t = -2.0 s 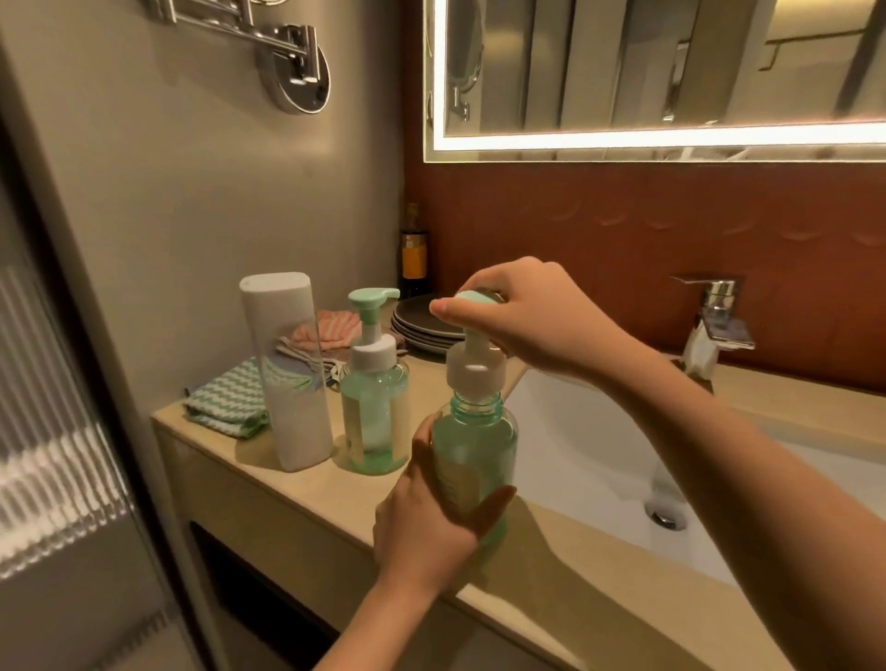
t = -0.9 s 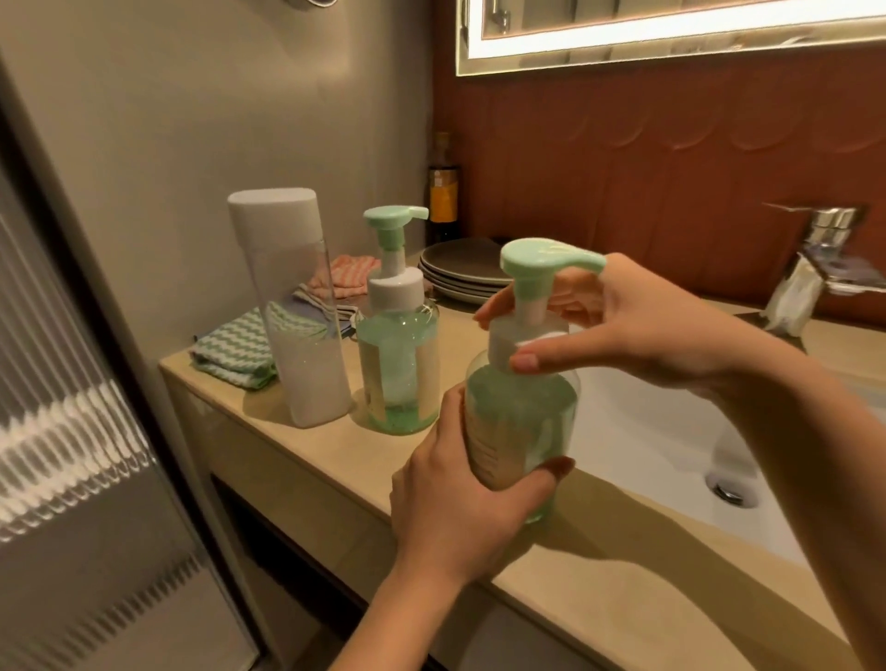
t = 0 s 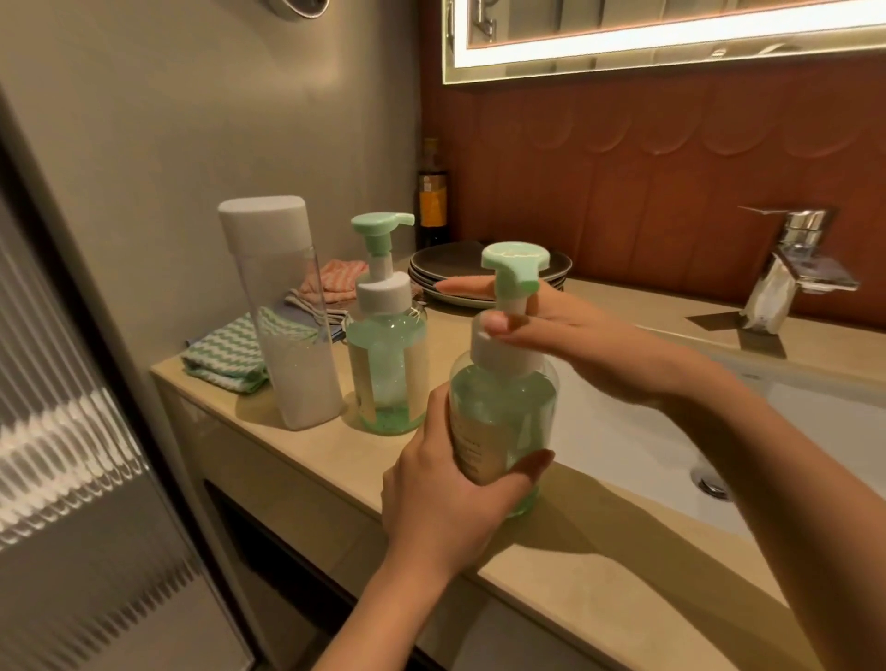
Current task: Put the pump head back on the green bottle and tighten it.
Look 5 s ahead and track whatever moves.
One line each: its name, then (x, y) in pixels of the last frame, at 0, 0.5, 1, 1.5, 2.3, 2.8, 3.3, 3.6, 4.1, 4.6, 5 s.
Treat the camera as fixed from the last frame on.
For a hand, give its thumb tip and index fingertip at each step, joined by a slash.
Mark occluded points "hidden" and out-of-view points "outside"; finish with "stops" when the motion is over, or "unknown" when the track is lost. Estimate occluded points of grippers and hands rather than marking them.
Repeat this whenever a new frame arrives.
green soap bottle: (504, 422) (502, 421) (502, 422) (500, 421) (497, 422) (500, 421) (497, 423) (499, 422) (497, 422) (494, 420) (477, 408)
green pump head: (512, 297) (509, 296) (510, 298) (507, 297) (505, 298) (504, 300) (503, 300) (503, 303) (505, 300) (500, 301) (481, 293)
left hand: (552, 467)/(478, 383) (546, 469)/(468, 389) (551, 466)/(469, 377) (550, 469)/(475, 380) (550, 470)/(472, 379) (549, 465)/(474, 377) (552, 464)/(461, 372) (549, 467)/(462, 369) (547, 467)/(468, 373) (545, 460)/(467, 377) (543, 428)/(442, 362)
right hand: (475, 328)/(436, 301) (436, 347)/(468, 332) (504, 342)/(448, 287) (433, 337)/(464, 315) (427, 344)/(463, 333) (480, 351)/(449, 326) (425, 339)/(483, 338) (484, 354)/(451, 294) (429, 351)/(469, 332) (461, 356)/(442, 330) (450, 344)/(428, 310)

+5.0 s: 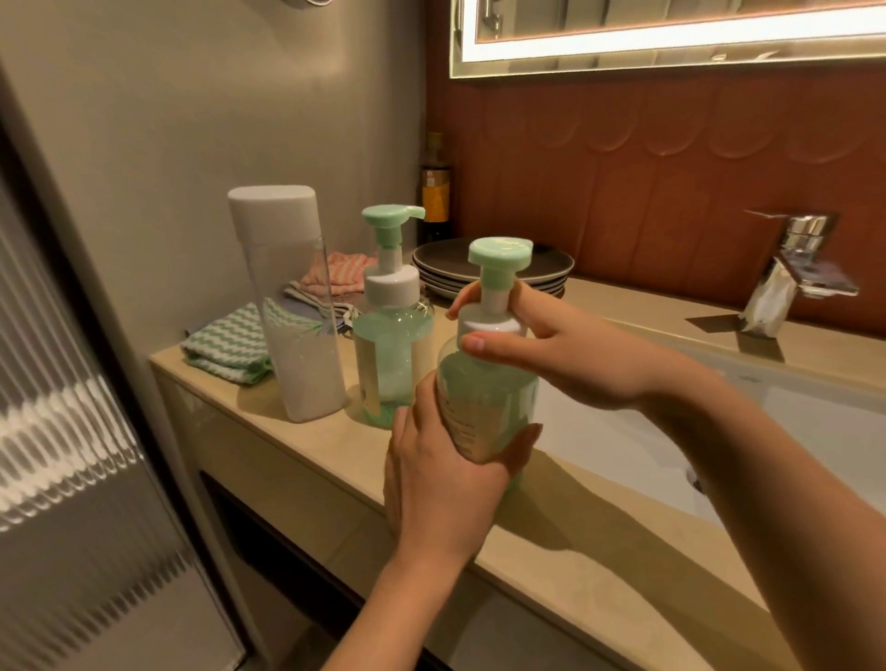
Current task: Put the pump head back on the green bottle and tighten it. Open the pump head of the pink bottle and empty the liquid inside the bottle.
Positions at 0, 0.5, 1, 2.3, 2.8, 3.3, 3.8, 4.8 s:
green soap bottle: (487, 404) (457, 382) (444, 373) hidden hidden hidden hidden hidden
green pump head: (496, 289) (465, 269) (457, 258) hidden hidden hidden hidden hidden
left hand: (552, 425)/(449, 358) (495, 407)/(413, 364) (467, 409)/(393, 363) unknown
right hand: (465, 339)/(442, 304) (422, 314)/(420, 280) (386, 263)/(456, 237) unknown

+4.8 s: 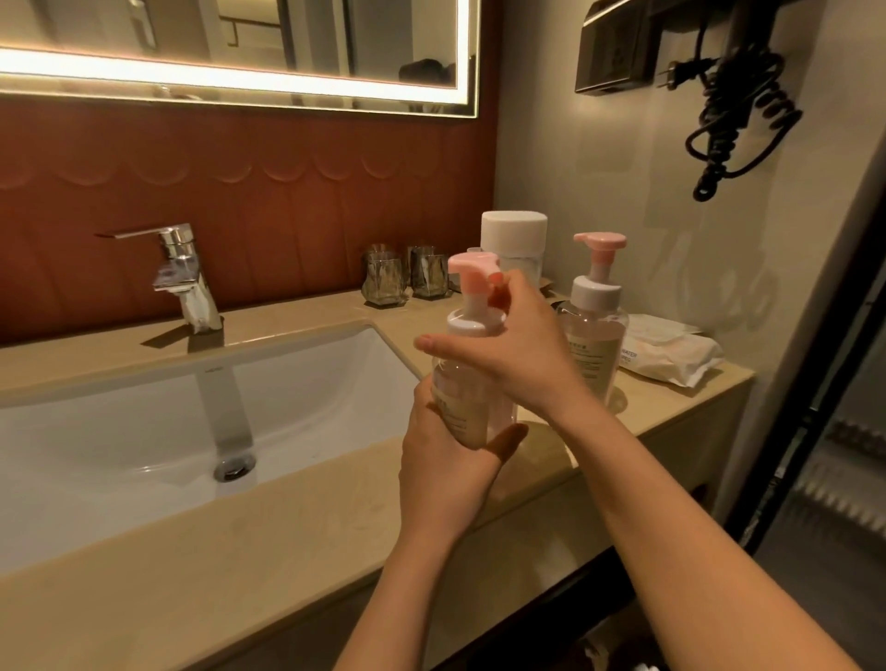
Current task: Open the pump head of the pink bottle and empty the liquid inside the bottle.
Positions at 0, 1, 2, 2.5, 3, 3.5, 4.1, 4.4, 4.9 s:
pink soap bottle: (472, 403) (470, 401) (471, 391) (472, 392) (482, 394) (479, 389) (475, 389) (478, 385) (475, 370)
pink pump head: (475, 295) (467, 288) (512, 16) (695, 85) (692, 329) (629, 361) (618, 389) stops
pink soap bottle: (592, 357) (592, 357) (592, 357) (592, 357) (592, 357) (592, 357) (592, 357) (564, 364) (580, 346)
pink pump head: (598, 271) (598, 271) (598, 271) (598, 271) (598, 271) (598, 271) (598, 271) (581, 268) (612, 223)
left hand: (534, 422)/(460, 363) (535, 426)/(463, 362) (534, 429)/(461, 362) (531, 429)/(455, 365) (531, 428)/(458, 362) (531, 428)/(434, 358) (508, 432)/(428, 366) (495, 433)/(433, 372) (501, 423)/(483, 416)
right hand: (416, 332)/(469, 289) (441, 326)/(468, 258) (511, 134)/(568, 60) (649, 122)/(722, 128) (652, 322)/(709, 327) (609, 360)/(631, 349) (596, 288)/(610, 273) (545, 290)/(579, 268) (565, 251)/(611, 230)

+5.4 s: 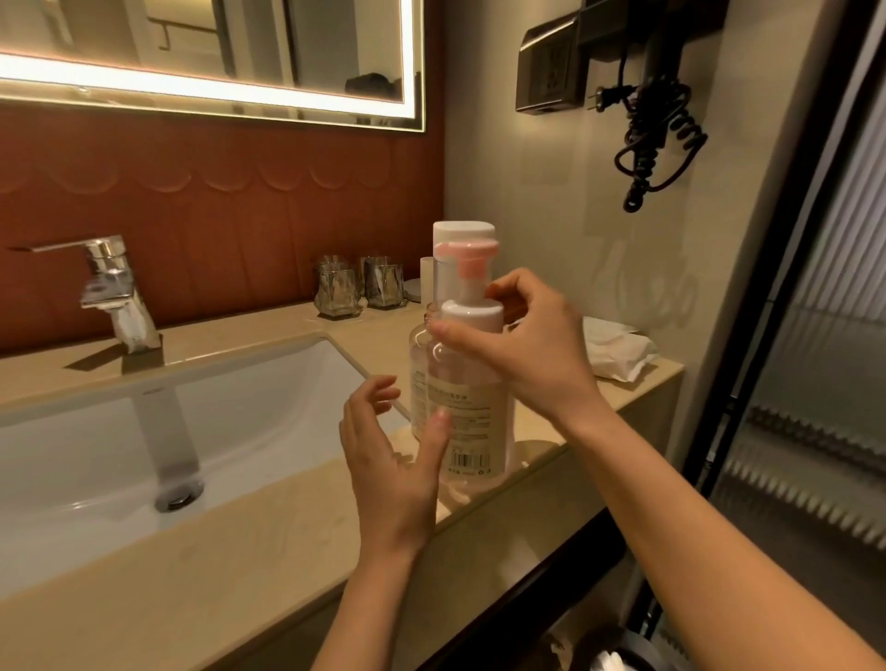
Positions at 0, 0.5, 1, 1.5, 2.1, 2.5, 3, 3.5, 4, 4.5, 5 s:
pink soap bottle: (468, 415) (426, 421) (424, 419) (419, 418) (421, 416) (423, 416) (424, 421) (417, 423) (425, 411) stops
pink pump head: (469, 284) (427, 317) (426, 317) (421, 316) (421, 314) (423, 313) (425, 312) (419, 313) (462, 205) (602, 137) (650, 208)
left hand: (444, 410)/(403, 377) (490, 429)/(405, 364) (490, 431)/(415, 363) (493, 429)/(421, 366) (490, 430)/(418, 367) (490, 432)/(421, 366) (490, 436)/(411, 361) (489, 431)/(419, 371) (484, 435)/(410, 361) stops
right hand: (429, 327)/(473, 297) (372, 356)/(435, 326) (384, 351)/(414, 305) (383, 352)/(399, 324) (383, 346)/(396, 316) (392, 349)/(411, 316) (384, 357)/(413, 308) (378, 357)/(435, 281) (433, 224)/(494, 164) (580, 132)/(613, 144) (623, 197)/(658, 215)

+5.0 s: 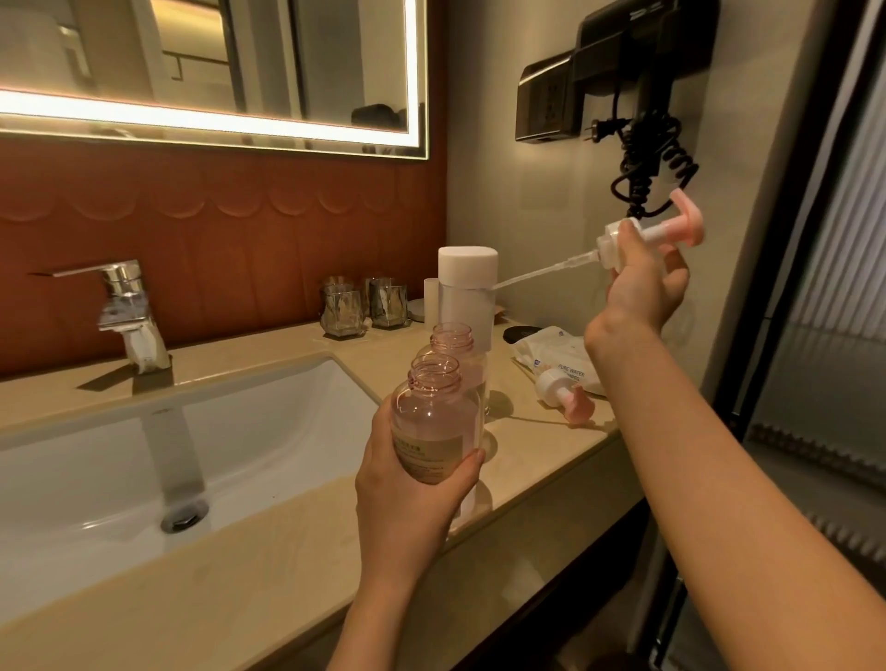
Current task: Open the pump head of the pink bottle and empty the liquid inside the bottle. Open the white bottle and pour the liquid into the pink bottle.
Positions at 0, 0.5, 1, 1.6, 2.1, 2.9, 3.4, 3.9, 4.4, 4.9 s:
pink soap bottle: (436, 430) (435, 429) (425, 425) (397, 419) (396, 420) (399, 423) (397, 435) stops
pink pump head: (644, 237) (570, 318) (511, 395) (519, 412) (502, 413) stops
tall translucent white bottle: (467, 311) (467, 311) (467, 311) (467, 311) (472, 315) (465, 253) (323, 198) (79, 405) (56, 499) (92, 508)
white bottle cap: (468, 267) (468, 267) (468, 267) (468, 267) (469, 266) (468, 191) (339, 52) (59, 144) (153, 270) (213, 297)
left hand: (494, 457)/(414, 379) (490, 453)/(420, 386) (481, 446)/(394, 373) (457, 438)/(349, 381) (464, 436)/(344, 377) (443, 416)/(341, 378) (329, 283)/(214, 216) (241, 320)/(140, 240) (284, 405)/(158, 336) (288, 426)/(169, 349)
right hand: (618, 224)/(653, 240) (542, 327)/(580, 291) (499, 408)/(499, 363) (502, 361)/(504, 357) (440, 300)/(483, 248) (428, 227)/(478, 166) (291, 121)/(349, 33) (47, 257)/(92, 124) (16, 218)/(187, 279) (83, 221)/(165, 244)

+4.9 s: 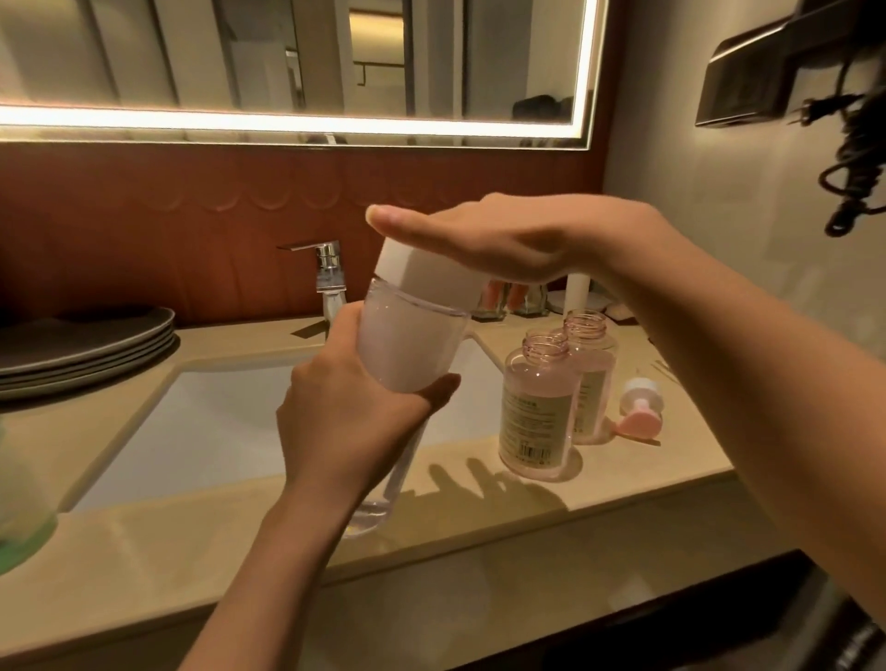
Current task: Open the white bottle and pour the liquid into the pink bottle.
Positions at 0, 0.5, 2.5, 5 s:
tall translucent white bottle: (396, 387) (388, 399) (408, 408) (677, 359)
white bottle cap: (429, 273) (435, 281) (467, 290) (412, 484)
left hand: (467, 376)/(390, 308) (461, 401)/(395, 321) (497, 408)/(406, 328) (635, 410)/(518, 331)
right hand: (368, 216)/(389, 231) (386, 228)/(357, 208) (405, 282)/(432, 285) (616, 415)/(676, 302)

